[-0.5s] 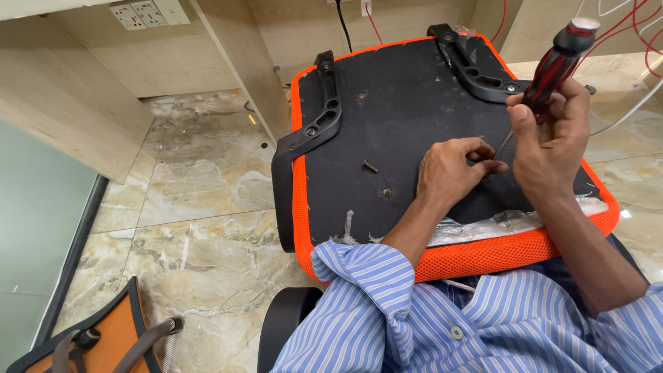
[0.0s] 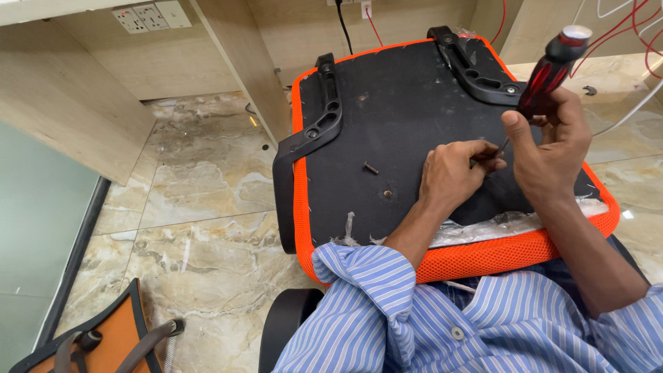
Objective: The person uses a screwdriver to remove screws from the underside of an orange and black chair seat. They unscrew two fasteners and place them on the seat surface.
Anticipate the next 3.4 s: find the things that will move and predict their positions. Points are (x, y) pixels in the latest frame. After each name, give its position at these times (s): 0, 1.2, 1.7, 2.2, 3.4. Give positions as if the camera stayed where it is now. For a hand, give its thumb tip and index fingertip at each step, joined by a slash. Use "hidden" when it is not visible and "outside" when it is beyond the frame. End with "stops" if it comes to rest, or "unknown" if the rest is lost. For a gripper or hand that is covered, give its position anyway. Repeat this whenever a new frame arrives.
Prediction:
red and black screwdriver: (541, 87) (555, 85) (548, 86) (538, 98) (544, 92)
right hand: (509, 111)/(533, 95) (529, 104)/(542, 80) (530, 104)/(545, 86) (507, 111)/(530, 100) (519, 106)/(543, 89)

